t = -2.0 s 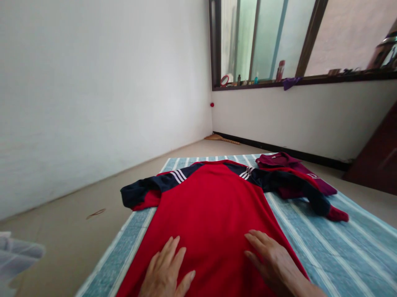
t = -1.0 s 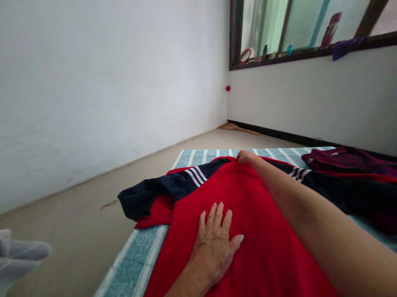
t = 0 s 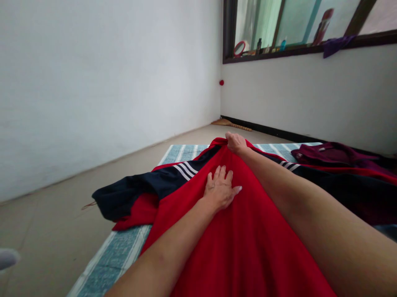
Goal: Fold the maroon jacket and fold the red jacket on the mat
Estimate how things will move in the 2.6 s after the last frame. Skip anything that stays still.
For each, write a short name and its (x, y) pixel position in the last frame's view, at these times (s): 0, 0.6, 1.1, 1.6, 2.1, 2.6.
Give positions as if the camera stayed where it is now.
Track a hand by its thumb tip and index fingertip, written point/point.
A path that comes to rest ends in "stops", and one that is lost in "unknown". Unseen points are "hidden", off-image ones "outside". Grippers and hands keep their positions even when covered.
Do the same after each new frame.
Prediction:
red jacket with navy sleeves: (233, 214) (234, 212) (229, 215) (227, 215) (230, 224) (245, 249)
left hand: (240, 187)/(231, 172) (233, 173)/(224, 163) (208, 170)/(203, 164) (202, 170)/(196, 163) (197, 189)/(194, 177) (197, 228)/(194, 210)
right hand: (229, 142)/(227, 138) (226, 160)/(230, 155) (242, 165)/(244, 158) (248, 163)/(246, 157) (261, 173)/(262, 163) (300, 229)/(291, 203)

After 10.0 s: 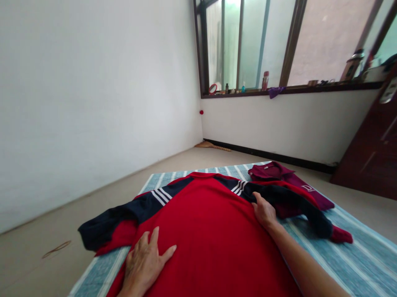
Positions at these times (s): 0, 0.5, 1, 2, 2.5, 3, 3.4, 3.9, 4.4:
red jacket with navy sleeves: (202, 231) (203, 237) (204, 238) (209, 245) (205, 261) (205, 261) (205, 261) (205, 261) (205, 232)
left hand: (169, 245)/(154, 229) (144, 232)/(141, 228) (140, 222)/(139, 224) (168, 246)/(163, 235) (174, 292)/(164, 266) stops
right hand: (254, 203)/(254, 194) (255, 206)/(255, 199) (256, 207)/(256, 201) (256, 205)/(258, 199) (255, 249)/(254, 232) (254, 270)/(256, 245) (254, 269)/(255, 245) (255, 269)/(257, 247) (258, 205)/(258, 205)

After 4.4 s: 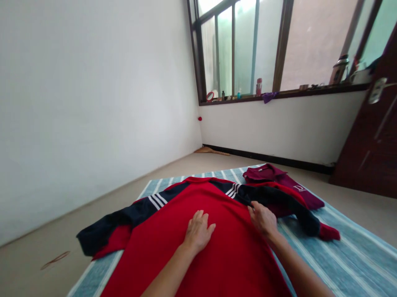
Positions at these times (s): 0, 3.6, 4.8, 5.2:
red jacket with navy sleeves: (198, 234) (196, 223) (197, 225) (196, 220)
left hand: (211, 224)/(206, 214) (239, 207)/(228, 197) (239, 207)/(229, 197) (236, 204)/(229, 196)
right hand: (249, 206)/(250, 207) (235, 178)/(236, 175) (231, 187)/(228, 187) (235, 201)/(234, 203)

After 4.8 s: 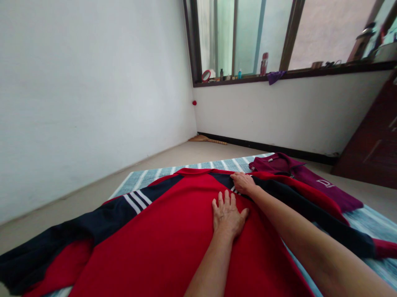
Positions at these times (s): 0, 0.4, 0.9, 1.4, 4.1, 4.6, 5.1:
red jacket with navy sleeves: (191, 231) (189, 227) (192, 232) (188, 243) (176, 234) (177, 235) (168, 275)
left hand: (247, 208)/(232, 193) (243, 205)/(232, 193) (243, 204)/(231, 191) (235, 176)/(238, 182) (228, 185)/(225, 177) (230, 185)/(226, 177) (239, 233)/(233, 217)
right hand: (233, 180)/(230, 180) (241, 200)/(239, 202) (327, 218)/(327, 204) (270, 220)/(264, 225) unknown

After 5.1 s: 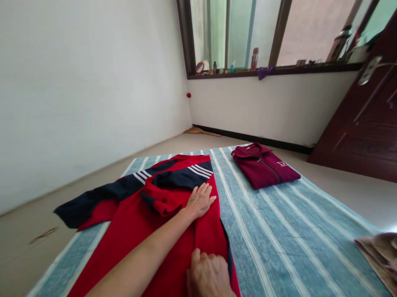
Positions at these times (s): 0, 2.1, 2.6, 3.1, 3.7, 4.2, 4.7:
red jacket with navy sleeves: (167, 219) (150, 285) (149, 282) outside (146, 295) (153, 279) (149, 282)

